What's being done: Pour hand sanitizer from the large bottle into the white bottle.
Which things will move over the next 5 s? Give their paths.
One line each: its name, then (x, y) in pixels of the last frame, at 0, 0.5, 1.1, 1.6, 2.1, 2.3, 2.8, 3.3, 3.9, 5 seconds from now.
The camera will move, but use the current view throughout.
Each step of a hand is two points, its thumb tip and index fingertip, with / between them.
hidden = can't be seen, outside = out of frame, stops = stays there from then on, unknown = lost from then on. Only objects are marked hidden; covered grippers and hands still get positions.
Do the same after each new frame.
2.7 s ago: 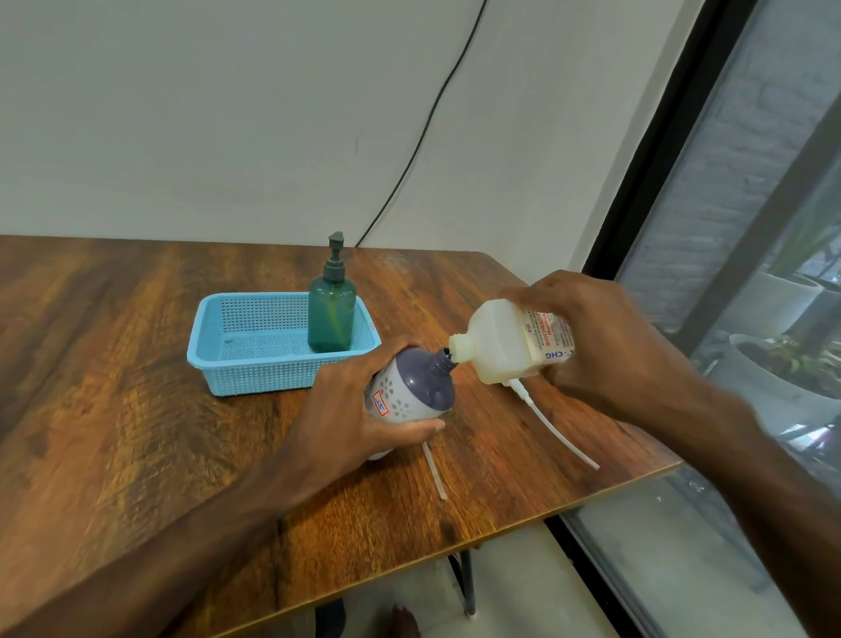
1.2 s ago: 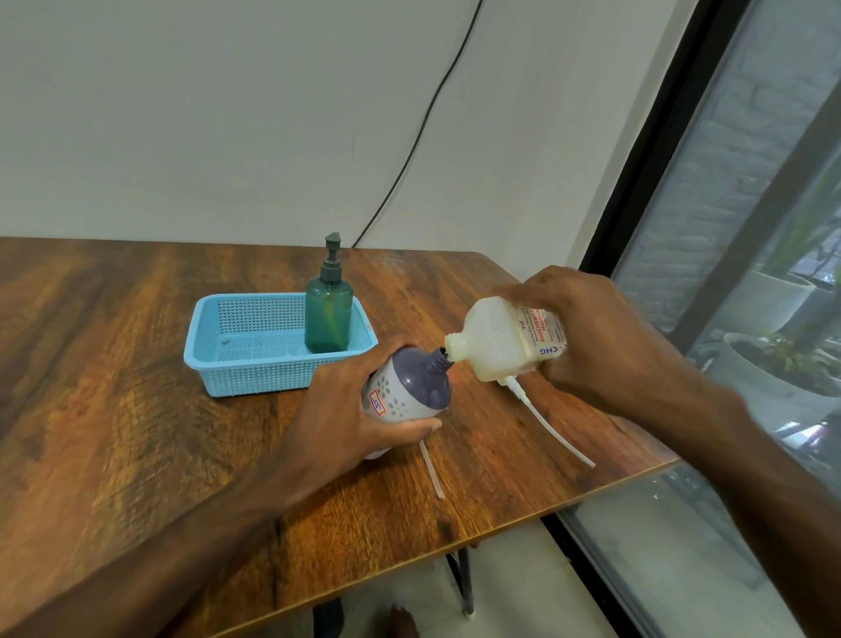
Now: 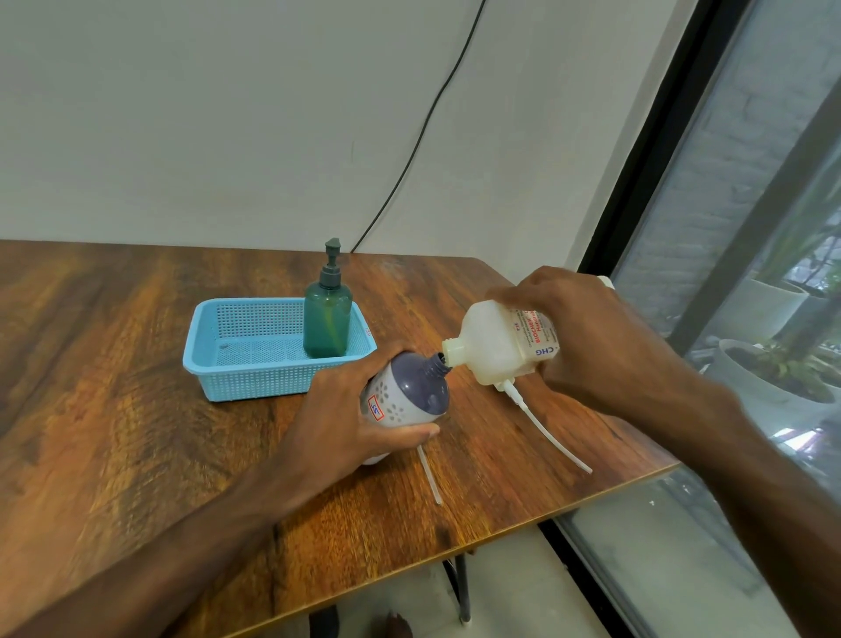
large translucent sanitizer bottle: (516, 337) (515, 333) (515, 327) (514, 321) (508, 318) (511, 314) (512, 307) (502, 302) (479, 290) (464, 290)
left hand: (440, 437)/(421, 352) (439, 435)/(417, 349) (438, 437)/(415, 350) (440, 435)/(416, 347) (439, 436)/(416, 350) (437, 435)/(416, 349) (437, 433)/(419, 355) (437, 432)/(417, 353) (433, 428)/(412, 354) (424, 424)/(399, 344)
right hand: (524, 365)/(486, 290) (524, 366)/(485, 287) (527, 356)/(477, 286) (511, 345)/(468, 278) (508, 339)/(462, 275) (504, 338)/(459, 273) (491, 331)/(454, 267) (485, 316)/(443, 261) (470, 299)/(433, 252) (452, 283)/(421, 246)

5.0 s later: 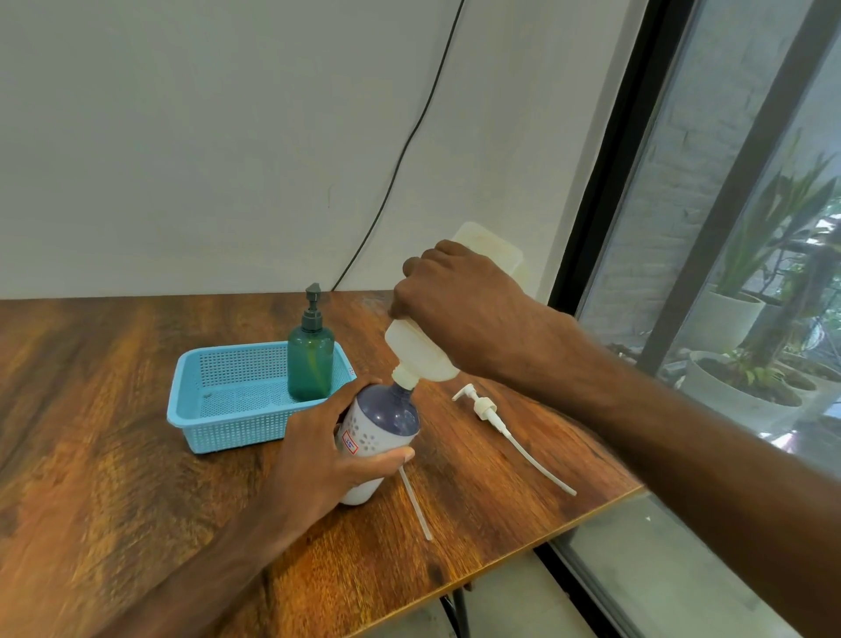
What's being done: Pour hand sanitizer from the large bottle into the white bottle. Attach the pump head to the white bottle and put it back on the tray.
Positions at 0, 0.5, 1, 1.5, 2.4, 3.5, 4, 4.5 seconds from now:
large translucent sanitizer bottle: (435, 341) (433, 340) (460, 338) (450, 396) (453, 374) stops
white pump head with short straight tube: (405, 480) (405, 480) (405, 480) (405, 480) (412, 477) (366, 293) (351, 346) (358, 367)
left hand: (411, 460)/(383, 383) (414, 458)/(385, 383) (410, 458)/(382, 385) (398, 449)/(358, 384) (396, 447)/(353, 379) (397, 447)/(353, 383) stops
right hand: (428, 324)/(397, 291) (425, 325)/(396, 289) (470, 355)/(425, 309) (438, 412)/(469, 358) (402, 444)/(398, 423) (379, 273)/(397, 239) (364, 333)/(376, 302) (365, 393)/(381, 366)

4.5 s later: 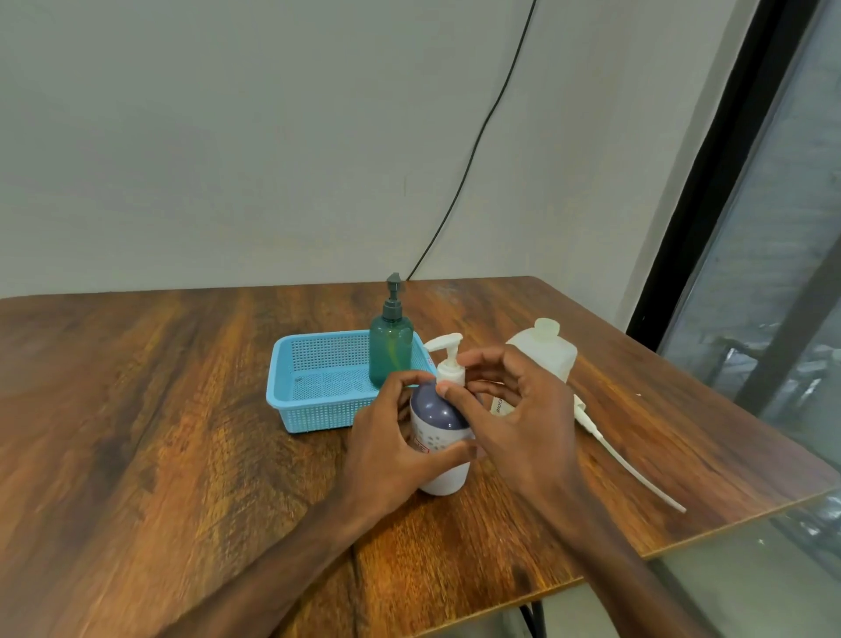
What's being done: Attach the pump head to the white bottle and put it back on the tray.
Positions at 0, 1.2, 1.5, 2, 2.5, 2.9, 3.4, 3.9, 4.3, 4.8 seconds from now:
white bottle with purple top: (442, 437) (467, 440) stops
white pump head with short straight tube: (449, 362) (477, 363) (478, 364) (481, 366) stops
left hand: (484, 449)/(435, 376) (491, 388)/(473, 362) (477, 395)/(475, 358) (509, 381)/(497, 363) (480, 384)/(481, 338) (504, 382)/(470, 337) (512, 389)/(467, 336) (502, 385)/(473, 354) (492, 384)/(491, 377) (502, 383)/(485, 362)
right hand: (445, 386)/(462, 358) (446, 442)/(471, 374) (445, 446)/(472, 374) (444, 450)/(472, 366) (443, 447)/(471, 372) (447, 447)/(472, 382) (447, 447)/(474, 378) (445, 448)/(470, 381) (445, 446)/(479, 371) (448, 449)/(470, 383)

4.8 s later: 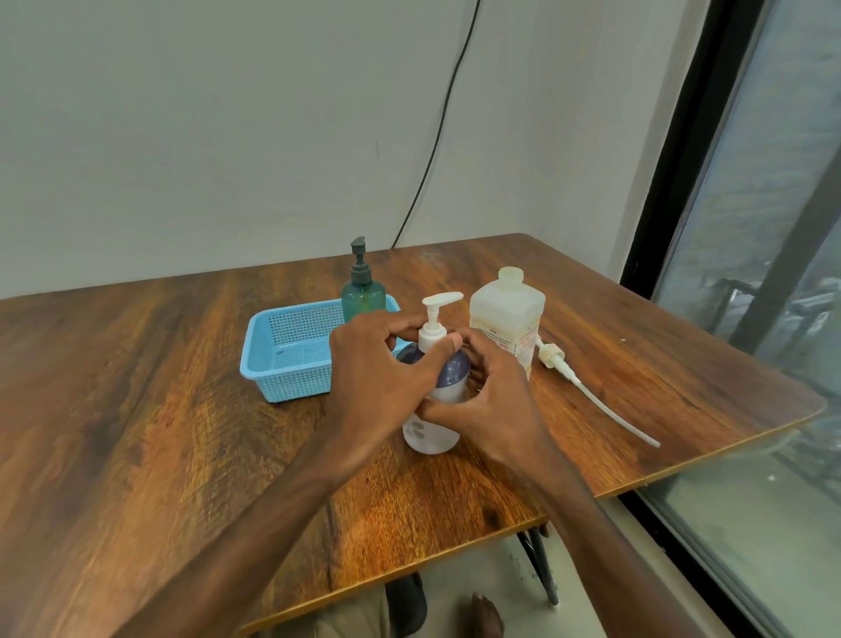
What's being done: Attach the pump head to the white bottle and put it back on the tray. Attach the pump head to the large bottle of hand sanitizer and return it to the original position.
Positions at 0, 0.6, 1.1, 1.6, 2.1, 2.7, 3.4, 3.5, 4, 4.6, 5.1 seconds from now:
white bottle with purple top: (435, 395) (434, 396) (428, 395) (304, 304) (295, 321) (293, 326) (296, 327) (296, 325) (296, 325) (285, 315) (285, 315)
white pump head with short straight tube: (434, 321) (436, 320) (431, 323) (290, 228) (286, 261) (284, 267) (289, 267) (289, 268) (289, 266) (282, 265) (282, 265)
left hand: (460, 334)/(444, 316) (454, 340)/(453, 327) (457, 407)/(422, 343) (332, 307)/(300, 267) (316, 322)/(290, 287) (311, 329)/(287, 294) (313, 330)/(290, 294) (315, 330)/(291, 294) (312, 330)/(290, 291) (357, 343)/(320, 300) (540, 327)/(480, 268)
right hand: (413, 404)/(433, 338) (412, 399)/(439, 323) (422, 431)/(443, 367) (389, 419)/(392, 381) (376, 409)/(380, 388) (375, 341)/(379, 337) (338, 299)/(359, 264) (348, 301)/(361, 262) (371, 300)/(363, 260) (455, 306)/(430, 276) (557, 329)/(551, 324)

